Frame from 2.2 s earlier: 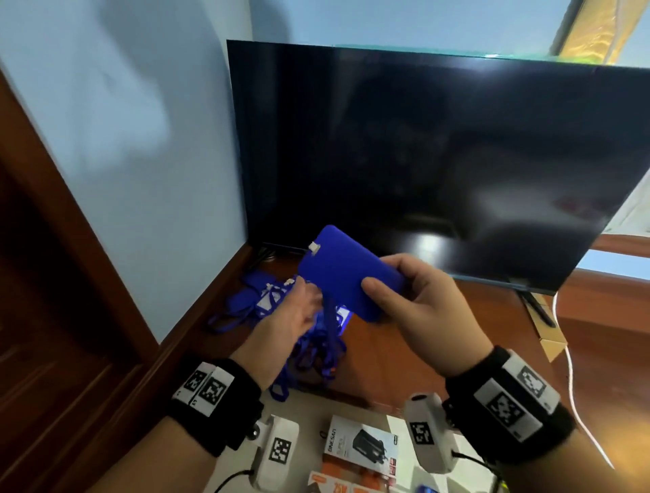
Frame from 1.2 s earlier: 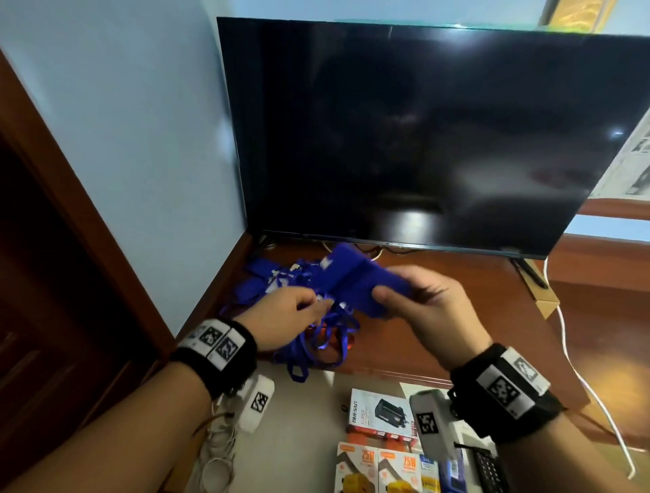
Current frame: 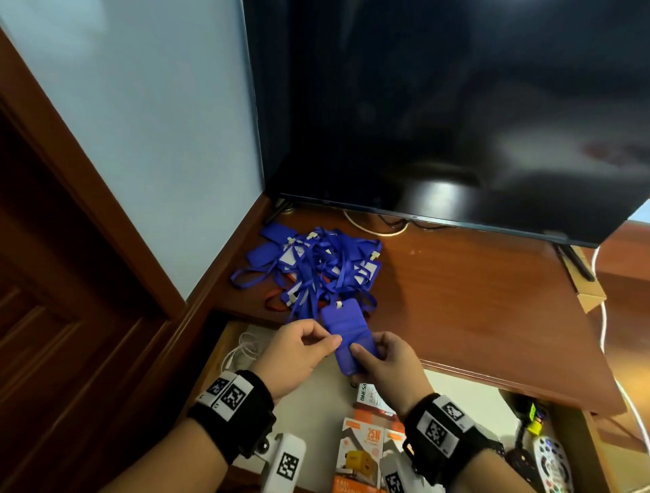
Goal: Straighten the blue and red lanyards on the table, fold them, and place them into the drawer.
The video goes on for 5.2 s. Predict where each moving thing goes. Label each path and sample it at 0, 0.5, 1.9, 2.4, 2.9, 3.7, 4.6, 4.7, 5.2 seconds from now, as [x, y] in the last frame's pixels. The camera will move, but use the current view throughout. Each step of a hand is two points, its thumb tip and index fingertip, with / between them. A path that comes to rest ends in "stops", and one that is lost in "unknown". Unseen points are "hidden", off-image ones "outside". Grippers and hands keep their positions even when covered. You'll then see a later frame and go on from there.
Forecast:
blue badge holder with lanyard: [349, 334] [336, 344] [321, 443] stops
blue badge holder with lanyard: [366, 272] [366, 272] [366, 272] [362, 272] [386, 288] [427, 303] [560, 126] [581, 104] [548, 46]
left hand: [337, 338]/[332, 346] [324, 335]/[320, 337] [322, 452]/[304, 442] [287, 386]/[286, 384] [305, 322]/[304, 320] [378, 302]/[377, 271] [380, 235]/[383, 248] [372, 237]/[374, 251] [454, 164]/[443, 127]
right hand: [352, 348]/[359, 343] [337, 360]/[337, 353] [374, 279]/[378, 288] [363, 287]/[376, 266] [398, 294]/[394, 276] [433, 322]/[444, 316] [586, 131]/[599, 139] [613, 110]/[621, 119] [563, 79]/[564, 86]

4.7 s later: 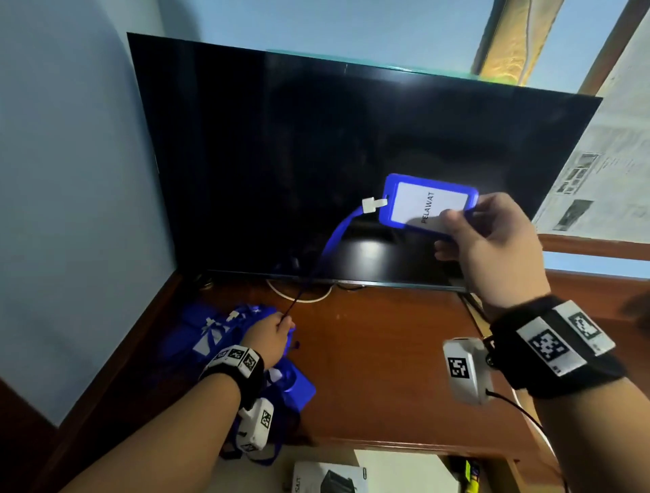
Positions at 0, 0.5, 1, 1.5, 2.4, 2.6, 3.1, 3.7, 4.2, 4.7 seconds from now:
blue badge holder with lanyard: [428, 206] [378, 184] [386, 191] [284, 286] [264, 390] [300, 333] [260, 421] [255, 385] [228, 443] outside
left hand: [288, 314]/[293, 327] [344, 251]/[332, 216] [308, 263]/[292, 284] [279, 225]/[256, 241] [258, 331]/[236, 345] [266, 358]/[253, 391] [265, 369]/[248, 369] [244, 378]/[257, 355] [225, 423]/[232, 415] outside
right hand: [451, 210]/[459, 216] [407, 191]/[410, 195] [410, 197]/[419, 202] [322, 294]/[333, 295] [299, 389]/[309, 382] [324, 347]/[337, 351] [291, 405]/[298, 404] [289, 389]/[296, 380] [255, 442]/[263, 446] outside/[291, 487]

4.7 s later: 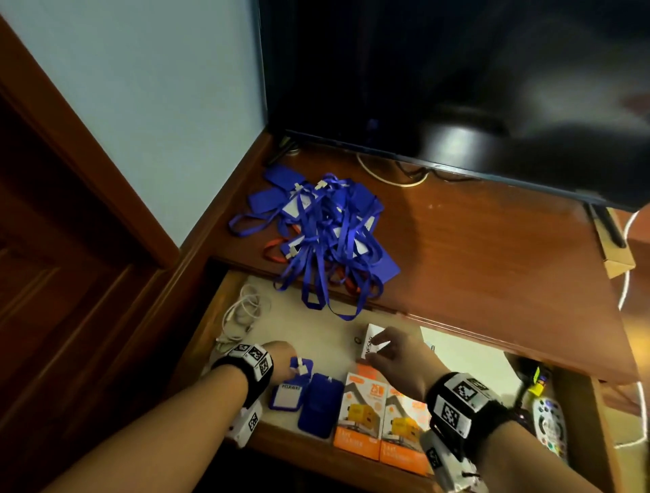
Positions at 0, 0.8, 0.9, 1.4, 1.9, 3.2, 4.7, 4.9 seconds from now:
blue badge holder with lanyard: [290, 386] [288, 397] stops
blue badge holder with lanyard: [382, 265] [382, 265] [380, 262] [379, 263] [402, 252] outside [534, 171] [466, 218]
left hand: [297, 372]/[287, 378] [289, 384]/[280, 377] [293, 389]/[281, 372] [280, 313]/[284, 305] [333, 251]/[335, 248] [526, 67]/outside [500, 185]/[457, 213] [474, 92]/[430, 116]
right hand: [367, 352]/[372, 341] [375, 288]/[375, 282] [379, 281]/[383, 272] [374, 272]/[399, 262] [414, 253]/[425, 245] outside [533, 178]/[555, 178] [494, 203]/[493, 197]

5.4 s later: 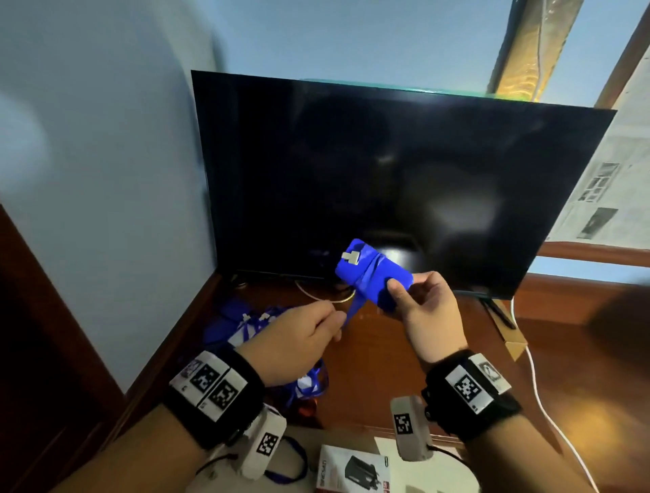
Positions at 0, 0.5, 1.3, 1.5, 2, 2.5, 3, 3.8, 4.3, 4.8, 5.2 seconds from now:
blue badge holder with lanyard: [374, 275] [308, 372] [256, 426] outside outside outside outside stops
blue badge holder with lanyard: hidden hidden [302, 376] [302, 376] [302, 376] [301, 374] [319, 361] [334, 350] [385, 250] [439, 189] [382, 239]
left hand: [343, 314]/[334, 339] [317, 332]/[309, 339] [274, 422]/[271, 420] outside outside outside outside [293, 320]/[305, 326] [332, 301]/[321, 278] [363, 197]/[361, 209] [380, 186]/[366, 198]
right hand: [392, 281]/[404, 288] [344, 350]/[346, 343] [285, 451]/[291, 461] [299, 470]/[300, 470] [316, 392]/[318, 386] [296, 390]/[322, 378] [320, 366]/[333, 360] [339, 359]/[345, 332] [392, 261]/[404, 235] [433, 208]/[456, 175] [403, 248]/[410, 218]

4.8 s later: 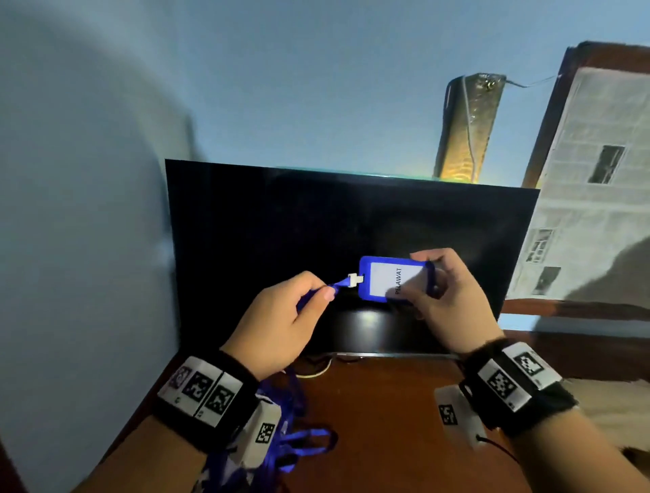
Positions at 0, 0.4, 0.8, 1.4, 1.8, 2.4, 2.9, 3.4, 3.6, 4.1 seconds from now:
blue badge holder with lanyard: [396, 280] [347, 331] [388, 288] [346, 339] [353, 385] [311, 449] outside outside outside outside
left hand: [327, 288]/[326, 299] [343, 275]/[331, 286] [327, 378]/[317, 417] [302, 336]/[287, 354] [331, 375]/[311, 400] [290, 449]/[294, 429] outside outside outside outside
right hand: [394, 292]/[411, 262] [368, 338]/[372, 308] [399, 298]/[409, 294] [366, 353]/[377, 346] [362, 383]/[376, 382] [324, 463]/[335, 451] outside outside outside outside

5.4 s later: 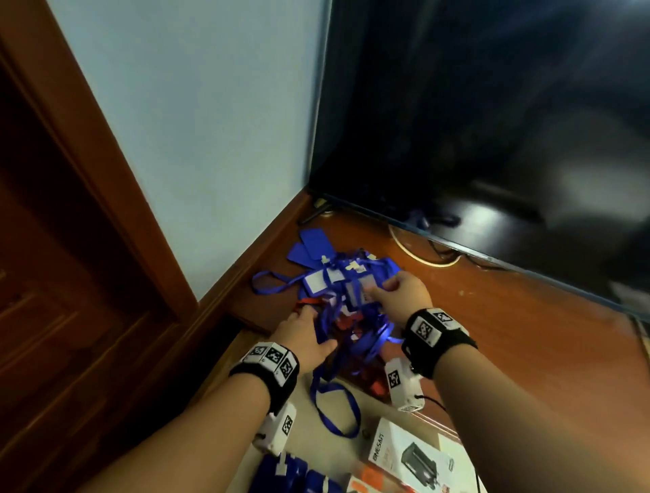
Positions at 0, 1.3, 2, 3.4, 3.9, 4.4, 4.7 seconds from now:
blue badge holder with lanyard: [355, 293] outside outside [482, 352] [407, 368] outside outside
left hand: [335, 342]/[316, 316] outside outside [447, 305]/[465, 301] [384, 357]/[395, 341] [283, 478]/[285, 468] [284, 486]/[279, 479]
right hand: [368, 286]/[387, 290] outside outside [516, 368]/[523, 359] [411, 377]/[412, 384] [371, 478]/[375, 472] [375, 438]/[377, 437]

